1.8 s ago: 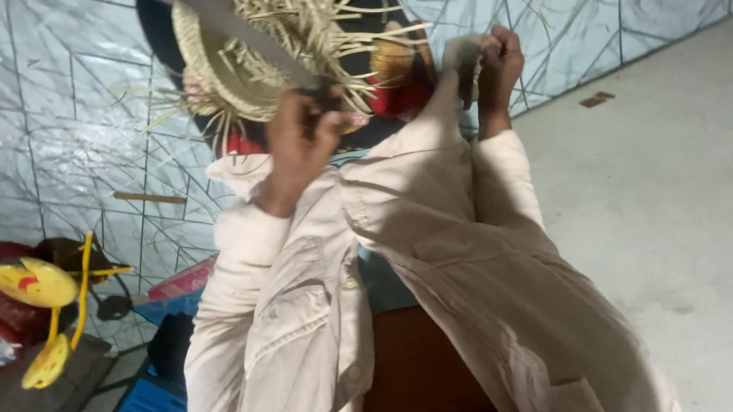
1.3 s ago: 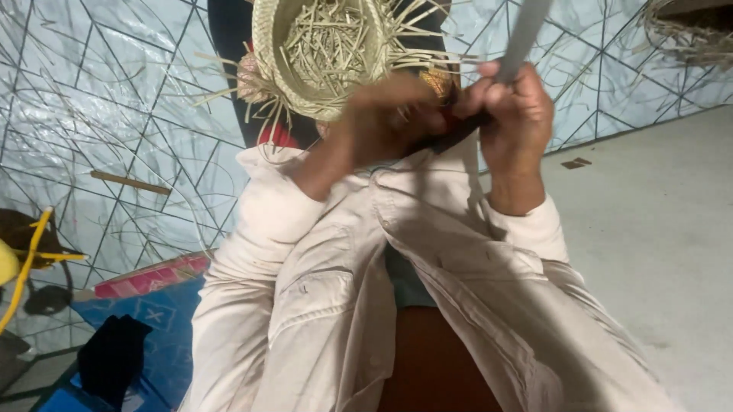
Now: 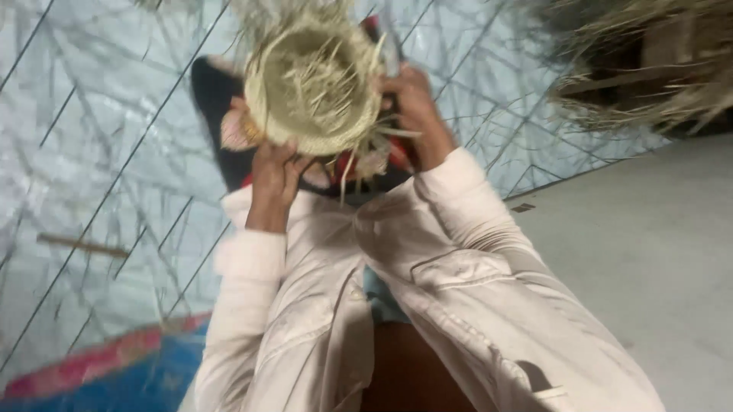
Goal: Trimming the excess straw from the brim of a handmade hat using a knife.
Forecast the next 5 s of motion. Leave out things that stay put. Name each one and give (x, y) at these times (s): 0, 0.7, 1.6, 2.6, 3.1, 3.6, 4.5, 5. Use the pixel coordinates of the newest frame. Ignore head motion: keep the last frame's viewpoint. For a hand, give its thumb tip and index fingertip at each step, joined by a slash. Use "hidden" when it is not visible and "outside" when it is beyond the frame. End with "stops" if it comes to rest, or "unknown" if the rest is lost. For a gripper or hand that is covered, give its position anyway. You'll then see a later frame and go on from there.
woven straw hat: (314, 82) (342, 108) (293, 122) (268, 94) (272, 99) (268, 102) (274, 118) (267, 121)
knife with black handle: (392, 55) (427, 43) (359, 80) (384, 97) (389, 110) (394, 116) (368, 143) (349, 130)
left hand: (291, 148)/(285, 128) (286, 165)/(280, 160) (242, 204)/(208, 199) (308, 126)/(306, 120) (306, 140)/(302, 138) (323, 147)/(298, 134) (321, 156)/(327, 156) (295, 150)/(299, 127)
right hand: (377, 88)/(376, 81) (424, 95)/(422, 97) (362, 121)/(359, 112) (398, 112)/(390, 110) (398, 128)/(389, 120) (405, 133)/(395, 108) (378, 153)/(359, 130) (358, 140)/(338, 114)

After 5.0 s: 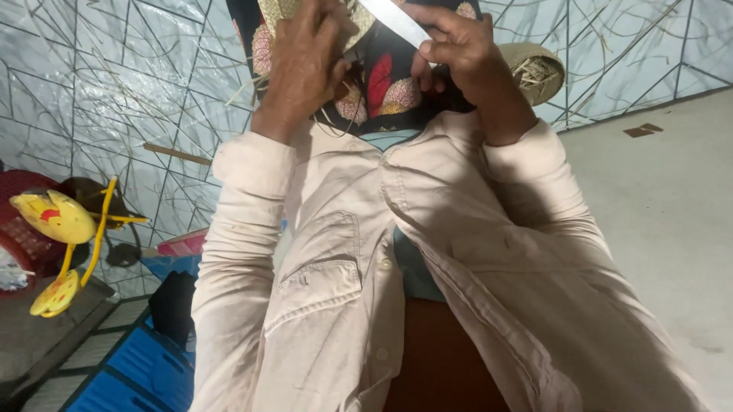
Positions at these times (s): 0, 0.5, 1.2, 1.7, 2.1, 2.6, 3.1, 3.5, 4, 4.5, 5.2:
woven straw hat: (321, 11) (315, 10) (311, 9) (333, 20) (327, 14) (327, 12) (329, 7) (323, 14) (319, 5) (317, 6) (311, 7)
knife with black handle: (415, 34) (414, 31) (439, 44) (425, 97) (419, 106) (436, 59) (446, 47) (436, 50) (433, 50) (467, 13) (472, 15)
left hand: (345, 59)/(349, 26) (324, 42)/(318, 45) (358, 26)/(371, 20) outside (372, 23)/(371, 25) (371, 36)/(372, 31) (367, 31)/(363, 44) (358, 39)/(368, 37) (362, 34)/(367, 36) (348, 45)/(361, 34) (366, 1)/outside
right hand: (425, 50)/(402, 9) (428, 51)/(401, 6) (456, 73)/(445, 35) (453, 126)/(440, 97) (465, 128)/(450, 109) (458, 88)/(444, 45) (466, 81)/(454, 36) (462, 80)/(444, 40) (458, 76)/(446, 35) (478, 37)/outside (483, 44)/(480, 7)

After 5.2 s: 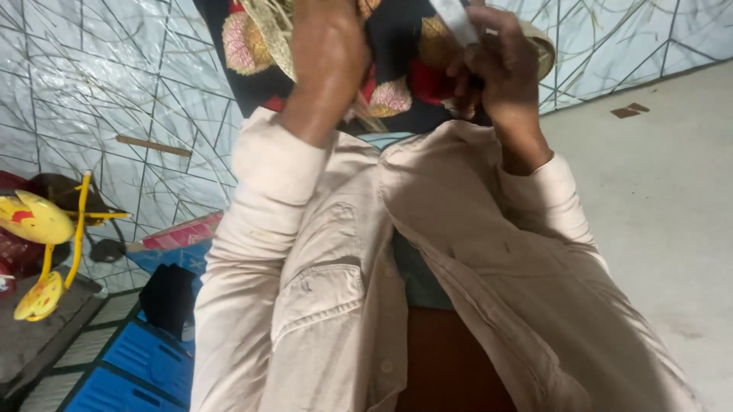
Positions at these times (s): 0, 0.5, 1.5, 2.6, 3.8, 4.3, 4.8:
woven straw hat: (292, 23) (303, 23) (308, 39) (308, 36) (310, 27) (307, 17) (302, 10)
knife with black handle: (460, 29) (427, 48) (396, 68) (396, 68) (402, 72) (399, 51) (418, 61)
left hand: (350, 15)/(348, 4) (336, 49)/(331, 41) (343, 51)/(343, 44) (341, 51)/(348, 49) (346, 49)/(346, 51) (317, 20)/(322, 20) (354, 29)/(344, 21)
right hand: (473, 58)/(469, 21) (444, 71)/(430, 38) (418, 103)/(402, 62) (428, 95)/(401, 58) (427, 104)/(409, 64) (414, 86)/(408, 45) (440, 93)/(426, 54)

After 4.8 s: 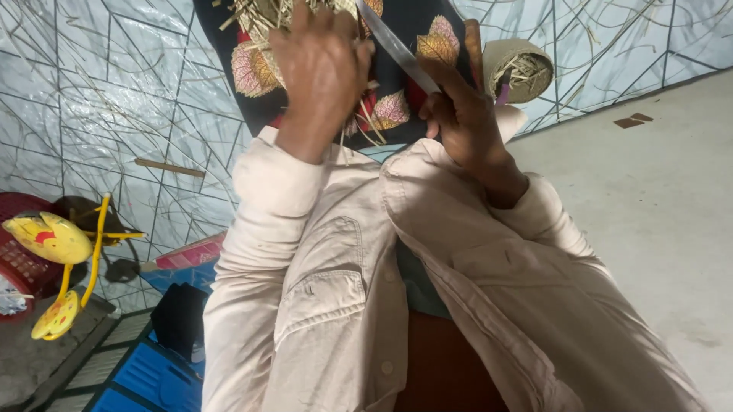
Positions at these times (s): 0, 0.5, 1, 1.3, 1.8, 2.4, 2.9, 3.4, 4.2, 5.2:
woven straw hat: (302, 25) (304, 29) (306, 34) (301, 34) (301, 34) (303, 36) (302, 42) (305, 43) (309, 32) (314, 43)
knife with black handle: (415, 71) (400, 80) (400, 77) (385, 80) (388, 112) (402, 74) (381, 66) (402, 73) (412, 89) (411, 86)
left hand: (353, 41)/(342, 34) (340, 54)/(338, 54) (338, 66)/(342, 65) (318, 65)/(323, 51) (336, 54)/(336, 61) (344, 63)/(343, 63) (343, 62)/(351, 68) (339, 62)/(344, 49) (350, 54)/(344, 51) (349, 52)/(345, 59)
right hand: (438, 101)/(422, 63) (423, 109)/(404, 75) (424, 108)/(405, 70) (411, 128)/(397, 92) (422, 130)/(396, 111) (431, 100)/(413, 64) (407, 98)/(387, 61) (432, 106)/(414, 68) (446, 125)/(425, 85) (445, 121)/(423, 82)

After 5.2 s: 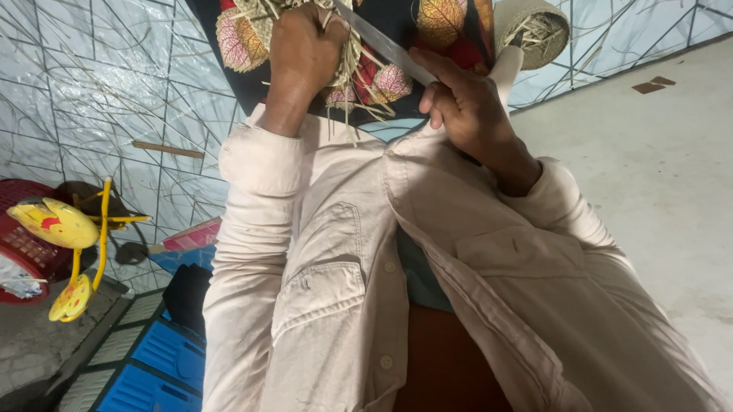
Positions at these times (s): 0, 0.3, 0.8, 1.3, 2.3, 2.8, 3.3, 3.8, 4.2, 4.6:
knife with black handle: (403, 61) (401, 59) (419, 32) (479, 23) (475, 21) (435, 34) (416, 49) (409, 50) (402, 33) (440, 32)
left hand: (335, 25)/(332, 33) (336, 24)/(331, 30) (312, 5)/outside (326, 81)/(323, 39) outside (343, 20)/outside (336, 10)/(337, 4) (338, 11)/(337, 8) (343, 10)/(351, 6) outside
right hand: (441, 98)/(416, 55) (436, 95)/(414, 54) (439, 59)/(425, 19) (485, 45)/outside (481, 39)/outside (456, 59)/(446, 19) (450, 81)/(426, 40) (440, 87)/(418, 42) (411, 63)/(406, 16) (459, 55)/(449, 14)

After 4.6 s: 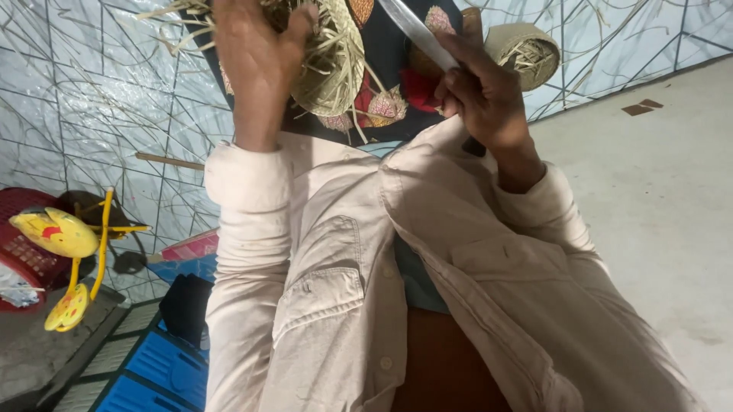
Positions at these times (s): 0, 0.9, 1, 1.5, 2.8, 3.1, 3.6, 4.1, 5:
knife with black handle: (435, 53) (399, 60) (399, 60) (410, 57) (392, 46) (386, 45) (388, 21) (423, 43) (385, 60)
left hand: (306, 10)/outside (342, 55)/(337, 45) (339, 53)/(334, 42) (331, 35)/(331, 40) (335, 42)/(335, 34) (333, 41)/(337, 36) (319, 24)/(327, 20) (295, 24)/(306, 5) (343, 51)/(340, 50)
right hand: (453, 74)/(444, 37) (433, 85)/(409, 52) (432, 84)/(410, 52) (435, 78)/(415, 44) (422, 68)/(391, 37) (422, 68)/(389, 37) (414, 35)/(382, 8) (444, 62)/(427, 23) (419, 92)/(395, 59)

